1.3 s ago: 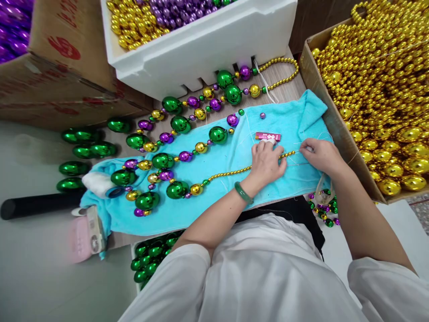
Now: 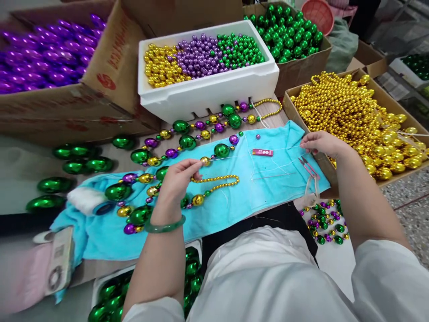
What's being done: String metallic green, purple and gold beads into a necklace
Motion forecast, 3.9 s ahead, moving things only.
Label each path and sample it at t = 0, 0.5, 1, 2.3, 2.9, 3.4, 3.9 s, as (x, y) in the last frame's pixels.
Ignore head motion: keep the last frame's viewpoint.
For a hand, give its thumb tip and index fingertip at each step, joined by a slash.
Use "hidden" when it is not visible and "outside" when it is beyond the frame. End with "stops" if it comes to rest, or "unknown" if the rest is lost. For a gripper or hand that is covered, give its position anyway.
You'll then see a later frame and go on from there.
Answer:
green, purple and gold bead necklace: (164, 179) (169, 182) (175, 181) (178, 180) (174, 181) (173, 181) (160, 186)
pink thread snips with cord loop: (309, 167) (309, 167) (309, 167) (306, 164) (281, 181) (273, 178) (294, 169)
left hand: (204, 165)/(205, 166) (225, 170)/(226, 166) (276, 157)/(277, 159) (264, 161)/(267, 163) (261, 162)/(262, 166) (263, 169)/(265, 174) (254, 188)/(260, 188)
right hand: (299, 147)/(303, 148) (293, 143)/(292, 145) (289, 146)/(289, 149) (308, 169)/(310, 168) (283, 177)/(276, 181) (271, 174)/(266, 176) (291, 161)/(293, 158)

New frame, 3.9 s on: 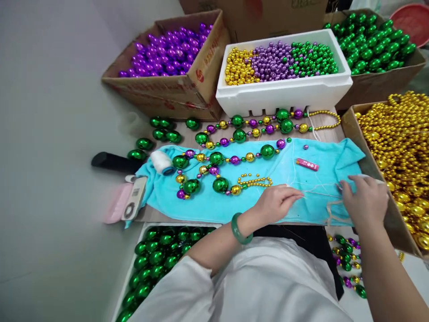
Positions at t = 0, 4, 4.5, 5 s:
green, purple and gold bead necklace: (220, 166) (190, 162) (191, 194) (245, 178)
pink thread snips with cord loop: (343, 191) (347, 202) stops

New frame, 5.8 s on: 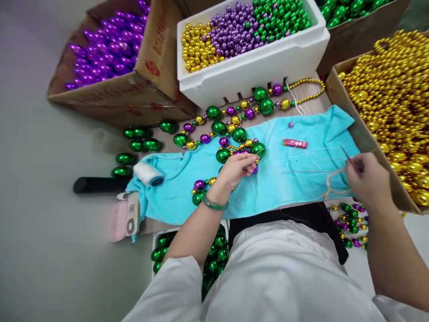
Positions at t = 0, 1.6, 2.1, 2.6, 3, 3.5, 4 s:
green, purple and gold bead necklace: (228, 161) (236, 155) (230, 156) stops
pink thread snips with cord loop: (351, 163) hidden (289, 152) (287, 160) (287, 160) (289, 160) (294, 160)
left hand: (258, 158)/(259, 160) (260, 152)/(260, 155) (266, 152)/(265, 155) (264, 153)/(264, 156) (264, 156)/(263, 158) (266, 159)/(265, 162) (264, 160)/(264, 163)

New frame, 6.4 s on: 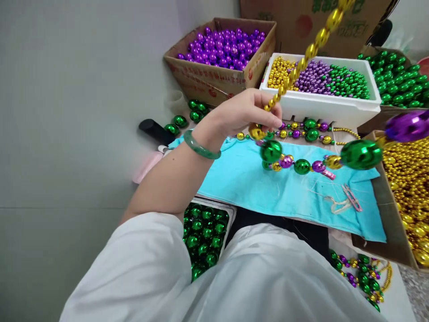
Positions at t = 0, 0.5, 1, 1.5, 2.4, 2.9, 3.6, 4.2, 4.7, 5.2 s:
green, purple and gold bead necklace: (302, 152) (287, 138) (262, 163) (260, 172) (271, 155) (277, 144) (265, 151) (263, 149) (263, 152) (262, 153)
left hand: (281, 127)/(280, 122) (249, 122)/(250, 115) (234, 145)/(236, 138) (304, 165)/(302, 165) unknown

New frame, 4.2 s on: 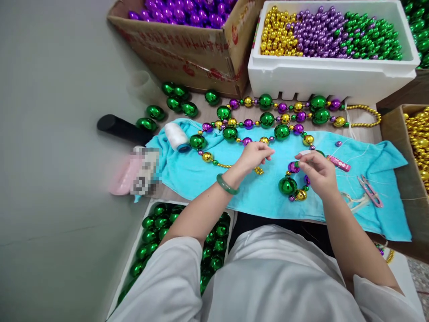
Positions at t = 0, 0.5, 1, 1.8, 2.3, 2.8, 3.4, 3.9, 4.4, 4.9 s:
left hand: (272, 150)/(270, 154) (284, 163)/(281, 167) (280, 166)/(282, 168) (274, 155)/(277, 161) (267, 161)/(273, 164) (271, 165)/(274, 158) (279, 164)/(279, 151) (278, 161)/(279, 162) (284, 156)/(282, 156) (278, 156)/(275, 160)
right hand: (300, 162)/(300, 165) (284, 168)/(285, 170) (284, 161)/(286, 164) (285, 159)/(286, 163) (283, 170)/(284, 173) (283, 159)/(281, 161) (278, 155)/(279, 161) (279, 151)/(281, 156) (276, 151)/(274, 154) (284, 161)/(283, 164)

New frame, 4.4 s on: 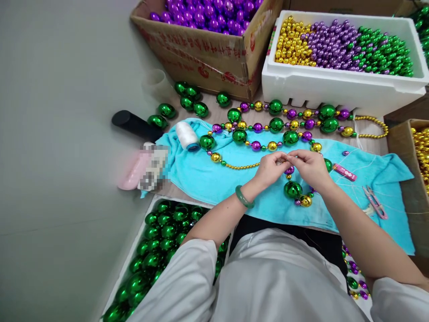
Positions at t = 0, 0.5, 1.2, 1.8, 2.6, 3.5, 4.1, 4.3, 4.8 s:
green, purple and gold bead necklace: (268, 151) (269, 152) (270, 152) (272, 153) (275, 153) (276, 153) (275, 153) (276, 152) (279, 154)
left hand: (294, 162)/(291, 162) (288, 161)/(285, 165) (273, 158)/(271, 159) (278, 169)/(274, 171) (281, 171)/(279, 173) (284, 164)/(280, 167) (280, 162)/(276, 164) (284, 160)/(276, 162) (288, 177)/(287, 183)
right hand: (287, 157)/(283, 159) (293, 167)/(292, 169) (296, 202)/(294, 210) (278, 205)/(282, 208) (280, 166)/(279, 164) (287, 170)/(284, 169) (295, 169)/(297, 172) (285, 185)/(284, 188) (291, 161)/(282, 157)

